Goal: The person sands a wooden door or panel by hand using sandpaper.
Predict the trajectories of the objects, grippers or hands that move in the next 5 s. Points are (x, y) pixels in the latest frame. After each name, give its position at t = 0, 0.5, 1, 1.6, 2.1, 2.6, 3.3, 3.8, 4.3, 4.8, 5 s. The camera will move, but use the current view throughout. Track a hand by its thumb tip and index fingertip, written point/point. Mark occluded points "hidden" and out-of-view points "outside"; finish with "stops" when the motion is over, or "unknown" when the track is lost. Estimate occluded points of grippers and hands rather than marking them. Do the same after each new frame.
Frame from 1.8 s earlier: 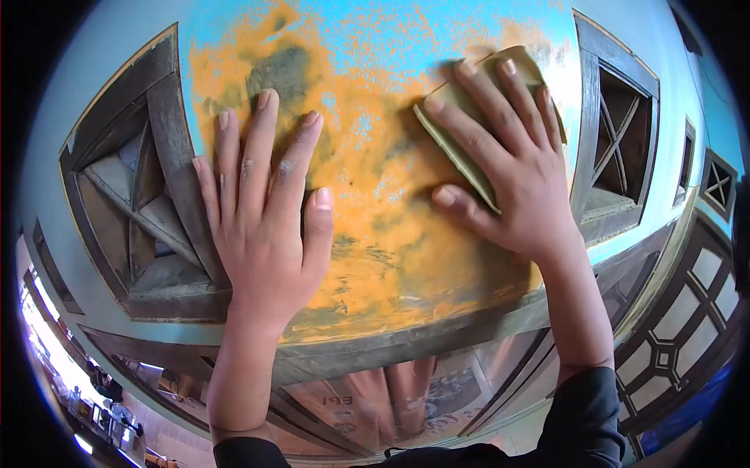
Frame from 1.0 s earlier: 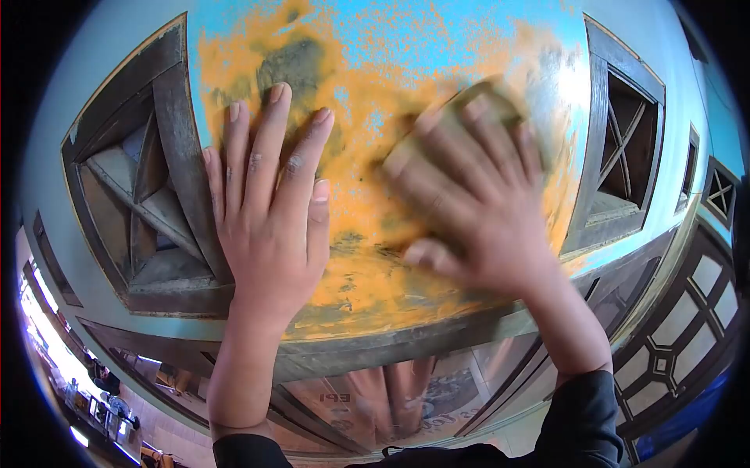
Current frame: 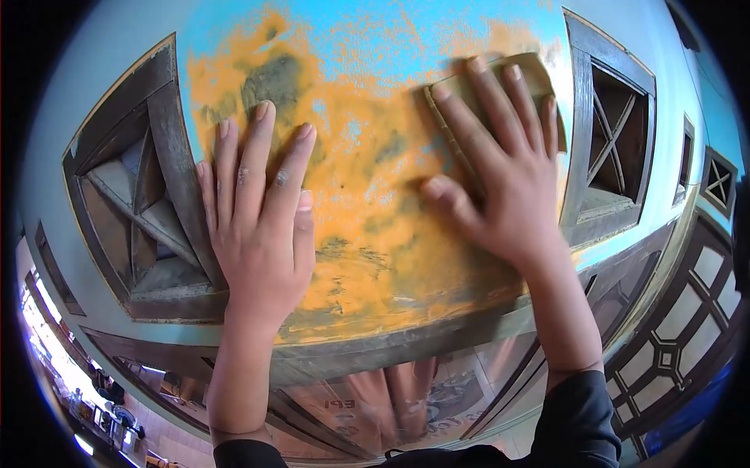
folded olive-green sandpaper: (493, 117) (462, 87) (506, 19) (516, 41) (506, 140) (490, 158) (501, 225) (463, 278) (501, 284) (487, 298) (514, 292)
left hand: (299, 192)/(303, 133) (321, 173)/(310, 99) (312, 51)/outside (314, 67)/(280, 1) (333, 188)/(311, 106) (351, 272)/(317, 202) unknown
right hand: (424, 185)/(431, 100) (418, 144)/(415, 47) (424, 33)/outside (431, 48)/outside (449, 199)/(458, 116) (426, 222)/(438, 135) (444, 270)/(466, 205) (416, 323)/(415, 273) (444, 314)/(464, 265) (435, 336)/(453, 291) (462, 312)/(484, 270)

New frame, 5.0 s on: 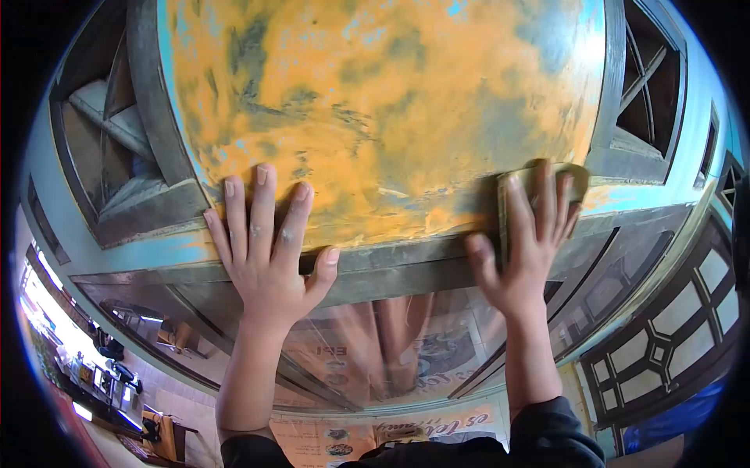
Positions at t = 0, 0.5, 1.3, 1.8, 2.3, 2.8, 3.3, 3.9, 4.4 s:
folded olive-green sandpaper: (539, 211) (460, 223) (453, 230) (428, 236) (426, 248) (427, 241) (427, 233) (426, 231) (502, 231)
right hand: (472, 232)/(502, 178) (385, 270)/(407, 210) (371, 274)/(397, 216) (356, 291)/(361, 241) (365, 289)/(357, 252) (367, 286)/(357, 248) (368, 278)/(356, 238) (367, 279)/(353, 240) (430, 273)/(445, 222)

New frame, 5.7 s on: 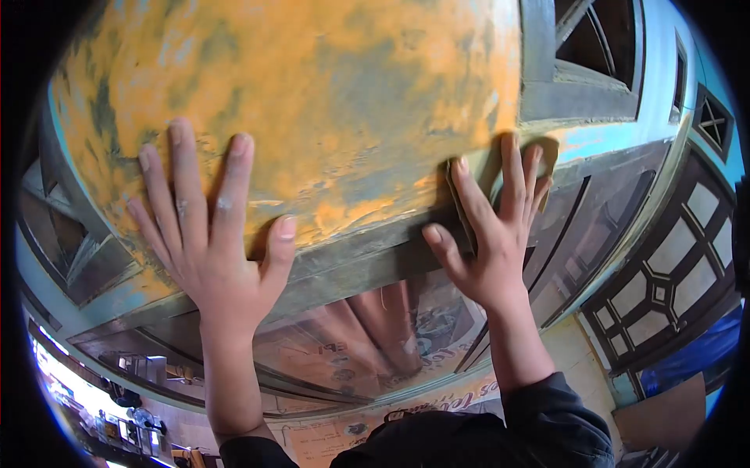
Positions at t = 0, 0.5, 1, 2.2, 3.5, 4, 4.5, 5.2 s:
folded olive-green sandpaper: (500, 185) (495, 184) (521, 159) (552, 108) (449, 197) (392, 216) (441, 203) (458, 203)
left hand: (280, 210)/(238, 135) (358, 223)/(317, 147) (400, 218)/(369, 138) (419, 159)/(397, 66) (229, 300)/(198, 262) (219, 306)/(197, 264) (218, 311)/(192, 267) (217, 311)/(184, 266)
right hand: (422, 231)/(439, 171) (419, 243)/(427, 182) (443, 219)/(469, 154) (460, 168)/(479, 86) (370, 241)/(398, 178) (321, 268)/(339, 213) (355, 253)/(382, 193) (377, 245)/(399, 191)

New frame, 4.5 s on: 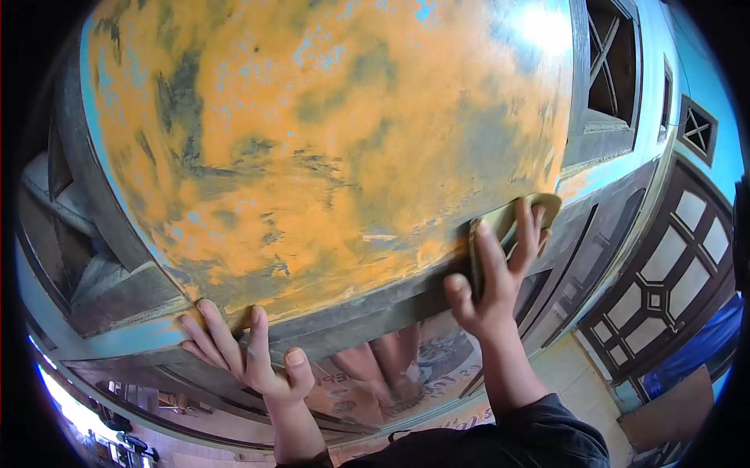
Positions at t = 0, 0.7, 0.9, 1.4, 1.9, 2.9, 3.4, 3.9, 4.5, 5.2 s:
folded olive-green sandpaper: (511, 236) (519, 236) (468, 265) (535, 229) (482, 235) (454, 226) (442, 239) (448, 209) (449, 237) (433, 241)
right hand: (435, 283)/(458, 229) (451, 275)/(470, 227) (412, 310)/(424, 265) (469, 273)/(493, 218) (419, 296)/(429, 244) (389, 311)/(385, 250) (391, 317)/(373, 266) (396, 297)/(384, 239) (383, 309)/(379, 251) (360, 310)/(365, 248)

